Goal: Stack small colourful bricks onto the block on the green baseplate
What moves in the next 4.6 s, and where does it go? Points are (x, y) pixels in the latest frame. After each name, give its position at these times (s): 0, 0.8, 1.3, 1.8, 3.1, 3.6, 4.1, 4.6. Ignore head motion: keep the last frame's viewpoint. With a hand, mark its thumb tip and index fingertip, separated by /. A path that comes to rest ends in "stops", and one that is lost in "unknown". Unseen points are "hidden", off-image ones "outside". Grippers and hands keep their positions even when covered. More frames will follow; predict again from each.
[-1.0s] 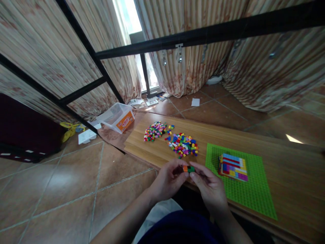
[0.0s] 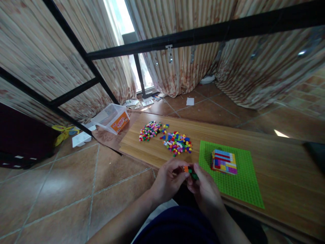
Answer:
left hand: (190, 174)/(192, 170) (189, 176)/(191, 174) (188, 178)/(190, 176) (186, 177)/(188, 175) (185, 167)/(186, 173) (186, 171)/(187, 172) (186, 169)/(186, 175) (186, 163)/(187, 171)
right hand: (195, 164)/(188, 170) (188, 168)/(187, 177) (187, 169)/(186, 179) (186, 169)/(184, 178) (186, 173)/(184, 169) (185, 174)/(182, 168) (185, 173)/(182, 171) (185, 170)/(183, 167)

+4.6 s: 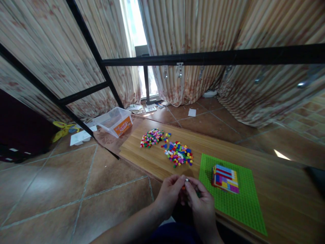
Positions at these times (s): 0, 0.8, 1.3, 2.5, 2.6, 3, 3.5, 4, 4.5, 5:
left hand: (188, 176)/(187, 185) (184, 162)/(183, 170) (183, 161)/(183, 168) (185, 176)/(183, 183) (183, 176)/(182, 184) (170, 165)/(171, 168) (163, 154)/(168, 152) (166, 153)/(170, 150) (164, 151)/(165, 147) (168, 153)/(170, 150)
right hand: (186, 183)/(184, 180) (187, 168)/(185, 168) (184, 167)/(183, 167) (182, 179)/(182, 176) (186, 176)/(185, 176) (192, 167)/(192, 166) (198, 158)/(197, 155) (192, 156)/(189, 151) (173, 184)/(171, 182) (184, 153)/(183, 151)

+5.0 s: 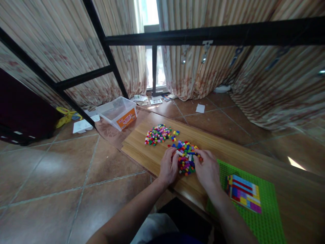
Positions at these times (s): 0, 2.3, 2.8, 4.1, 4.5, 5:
small blue brick: hidden outside outside (237, 176) stops
left hand: (176, 154)/(179, 151) (175, 152)/(177, 150) (175, 152)/(176, 150) (230, 179)/(232, 168) (232, 182)/(234, 169) (235, 183)/(237, 172)
right hand: (195, 156)/(192, 153) outside outside (248, 178)/(236, 173) stops

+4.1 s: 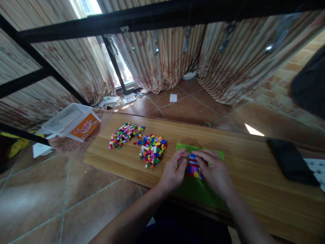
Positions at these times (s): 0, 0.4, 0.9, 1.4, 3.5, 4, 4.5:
left hand: (186, 161)/(187, 151) (187, 163)/(188, 151) (189, 163)/(191, 153) (189, 166)/(193, 155) (163, 159)/(163, 149) (138, 146)/(140, 142) (139, 146)/(140, 140)

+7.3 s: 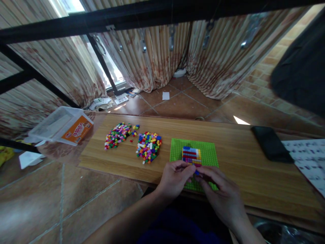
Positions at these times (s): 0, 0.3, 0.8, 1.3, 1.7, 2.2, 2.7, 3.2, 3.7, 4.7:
small blue brick: (197, 173) (201, 171) (194, 150) (193, 149) (193, 149) (193, 150) (192, 150) stops
left hand: (197, 167)/(196, 173) (201, 166)/(199, 174) (186, 143)/(190, 148) (191, 145)/(191, 153) (191, 146)/(192, 152) (191, 146)/(192, 151) (191, 147)/(194, 152) (166, 162)/(168, 155) (142, 160)/(137, 149) (135, 151)/(135, 139)
right hand: (198, 177)/(194, 171) (201, 174)/(196, 168) (196, 150)/(193, 149) (195, 151)/(191, 149) (195, 149)/(192, 150) (194, 147)/(193, 148) (195, 149)/(194, 149) (199, 148)/(200, 147) (153, 141)/(151, 139) (140, 139)/(135, 140)

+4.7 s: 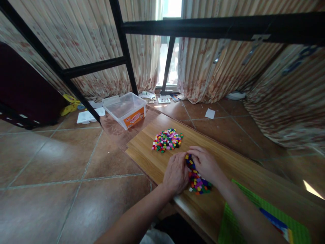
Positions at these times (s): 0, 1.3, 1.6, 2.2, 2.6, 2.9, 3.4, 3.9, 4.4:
left hand: (185, 168)/(189, 154) (191, 161)/(190, 146) (187, 159)/(188, 147) (184, 162)/(187, 154) (192, 163)/(198, 161) (193, 164)/(196, 161) (197, 165)/(196, 161) (199, 162)/(198, 162) outside
right hand: (194, 156)/(186, 154) (189, 155)/(188, 154) (197, 157)/(192, 157) (222, 209)/(213, 204) (220, 239)/(210, 231) outside/(213, 237) outside/(219, 241) outside outside/(242, 242)

